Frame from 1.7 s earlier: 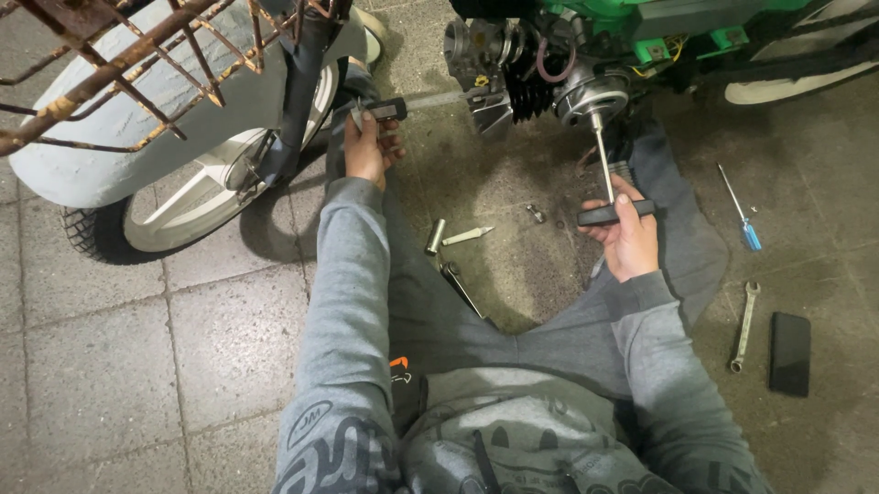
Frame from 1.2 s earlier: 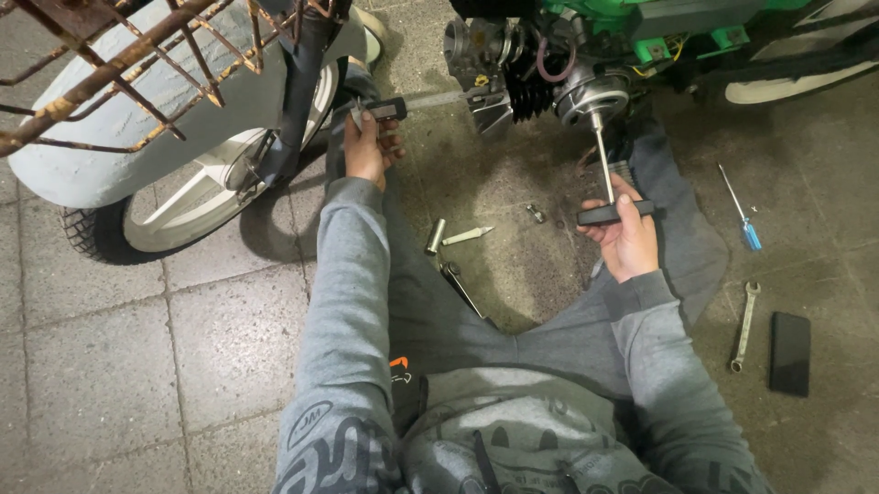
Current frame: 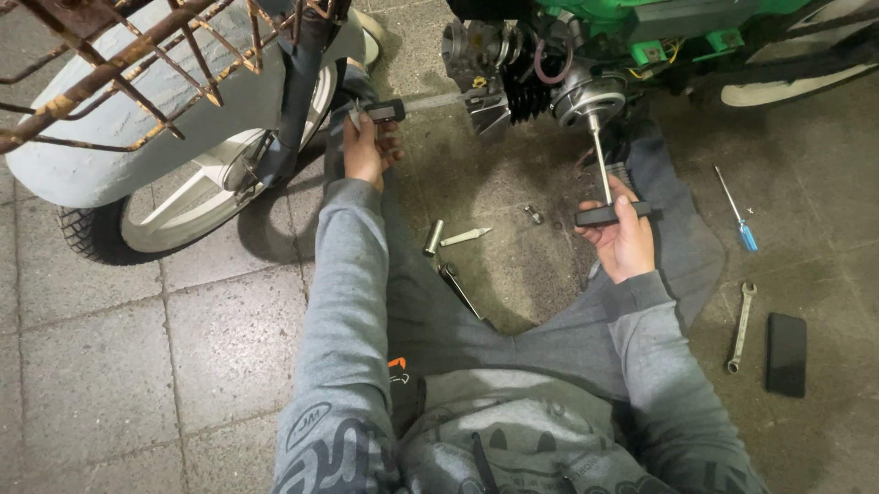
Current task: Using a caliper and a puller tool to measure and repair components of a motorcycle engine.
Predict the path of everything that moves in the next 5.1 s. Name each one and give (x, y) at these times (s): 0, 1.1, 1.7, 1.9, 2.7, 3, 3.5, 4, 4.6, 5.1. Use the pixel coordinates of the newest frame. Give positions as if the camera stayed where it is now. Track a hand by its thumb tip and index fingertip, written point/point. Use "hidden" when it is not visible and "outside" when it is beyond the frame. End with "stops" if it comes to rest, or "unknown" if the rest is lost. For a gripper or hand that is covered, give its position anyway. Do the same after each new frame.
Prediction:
left hand: (361, 114)/(371, 110) (388, 123)/(358, 107) (389, 125)/(357, 107) (390, 129)/(357, 106) (390, 126)/(357, 107) (390, 125)/(364, 107) (384, 136)/(359, 105) stops

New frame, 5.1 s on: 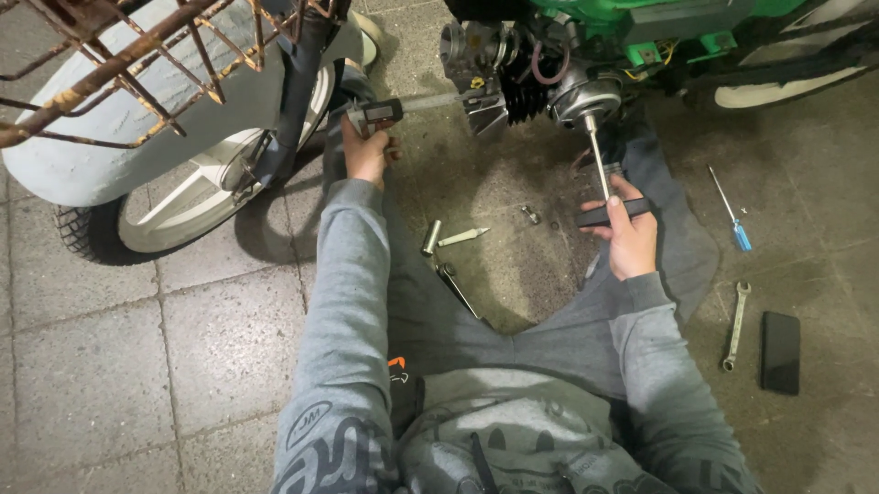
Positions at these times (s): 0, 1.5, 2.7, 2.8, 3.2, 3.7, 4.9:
right hand: (614, 198)/(613, 179) (396, 111)/(394, 109) (398, 121)/(397, 119) (402, 140)/(403, 137) (428, 226)/(424, 225) (438, 236)/(435, 236) (673, 234)/(670, 229)

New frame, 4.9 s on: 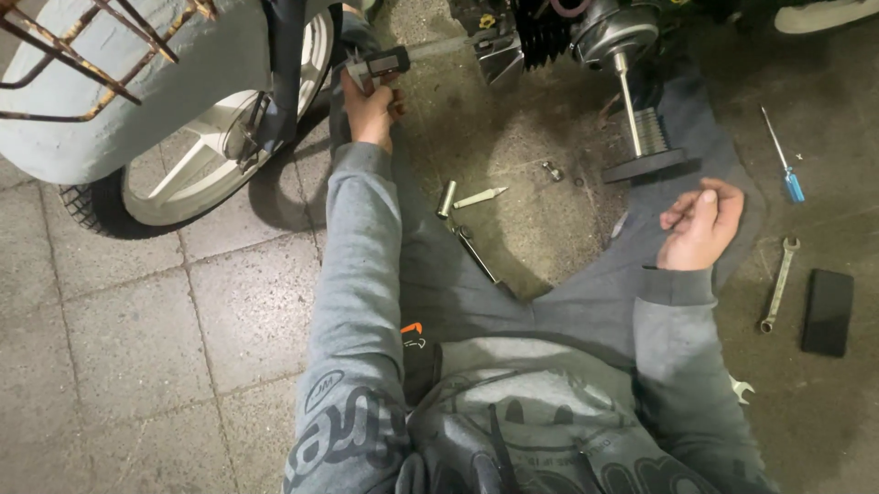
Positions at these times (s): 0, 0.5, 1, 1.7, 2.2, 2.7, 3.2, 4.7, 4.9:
left hand: (387, 93)/(349, 59) (386, 92)/(347, 57) (386, 93)/(348, 60) (380, 89)/(348, 61) (366, 88)/(354, 59) (362, 83)/(351, 58) (358, 78)/(349, 59) (350, 76)/(353, 57) (350, 76)/(350, 59)
right hand: (709, 191)/(706, 185) (665, 170)/(666, 149) (632, 154)/(629, 121) (631, 151)/(626, 126) stops

